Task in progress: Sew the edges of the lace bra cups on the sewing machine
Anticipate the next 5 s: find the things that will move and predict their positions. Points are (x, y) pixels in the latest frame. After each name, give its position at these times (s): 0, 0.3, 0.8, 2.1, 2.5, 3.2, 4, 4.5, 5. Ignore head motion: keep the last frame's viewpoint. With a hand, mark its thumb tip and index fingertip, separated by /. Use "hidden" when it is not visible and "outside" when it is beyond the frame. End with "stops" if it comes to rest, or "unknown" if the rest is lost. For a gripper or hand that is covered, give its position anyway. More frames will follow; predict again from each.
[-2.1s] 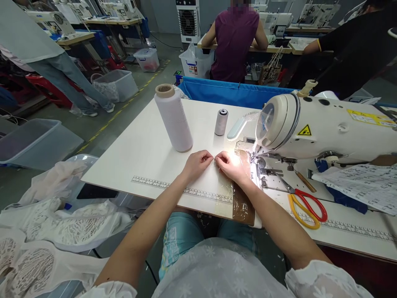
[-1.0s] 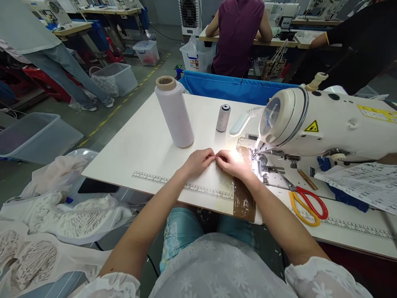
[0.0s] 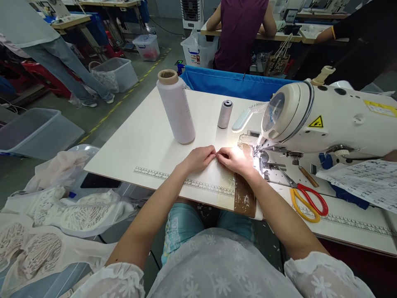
right hand: (218, 154)/(220, 161) (219, 154)/(220, 160) (220, 153)/(213, 153) (218, 154)/(215, 151) (219, 153)/(217, 152) (219, 153)/(217, 155) stops

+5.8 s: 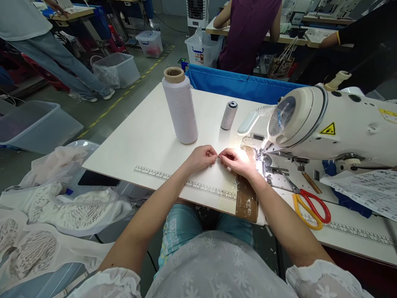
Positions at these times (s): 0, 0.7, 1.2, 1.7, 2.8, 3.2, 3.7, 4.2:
left hand: (217, 158)/(217, 159) (218, 157)/(217, 158) (217, 157)/(217, 160) (216, 156)/(215, 158) (207, 158)/(207, 159) (211, 159)/(210, 159) stops
right hand: (221, 156)/(221, 160) (221, 155)/(219, 159) (221, 156)/(219, 159) (222, 155)/(220, 159) (224, 158)/(224, 162) (231, 157)/(227, 159) (228, 161)/(224, 156) (230, 154)/(230, 157)

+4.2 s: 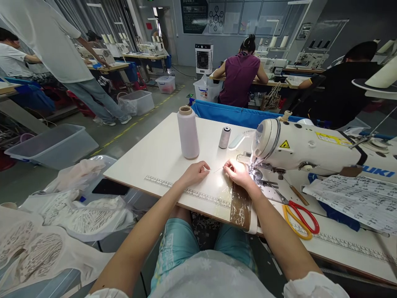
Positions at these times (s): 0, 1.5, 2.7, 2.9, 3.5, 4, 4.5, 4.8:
thin white thread strand: (216, 171) (219, 172) (212, 172) (208, 176) (217, 170) hidden hidden hidden
left hand: (209, 171)/(209, 172) (217, 171)/(216, 175) (210, 168)/(211, 173) (211, 165)/(212, 171) (217, 157)/(221, 163) (209, 165)/(211, 163) (215, 142)/(218, 143) (215, 129)/(216, 125)
right hand: (225, 167)/(225, 170) (221, 165)/(222, 169) (216, 168)/(216, 171) (221, 165)/(217, 165) (218, 166)/(219, 170) (223, 164)/(222, 168) (226, 162)/(226, 167) (229, 163)/(227, 167)

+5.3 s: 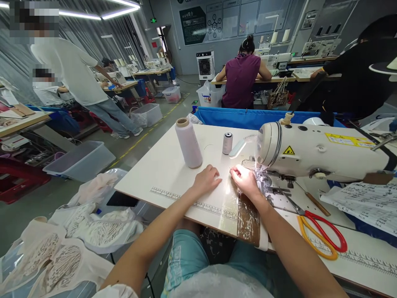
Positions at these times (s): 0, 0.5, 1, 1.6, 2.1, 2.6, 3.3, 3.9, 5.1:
scissors with red and yellow handles: (314, 226) (314, 226) (314, 226) (314, 226) (314, 226) (314, 226) (314, 226) (314, 226) (281, 223)
left hand: (220, 177)/(218, 177) (138, 150)/(137, 153) (213, 192)/(219, 187) (216, 180)/(216, 183) (208, 171)/(208, 173) (206, 170)/(206, 173) (227, 160)/(226, 163) (230, 198)/(230, 202) (204, 172)/(204, 175)
right hand: (233, 171)/(233, 176) (230, 173)/(230, 178) (218, 185)/(220, 188) (224, 174)/(225, 180) (225, 159)/(222, 158) (225, 156)/(226, 157) (232, 171)/(234, 177) (239, 195)/(240, 201) (275, 220)/(270, 220)

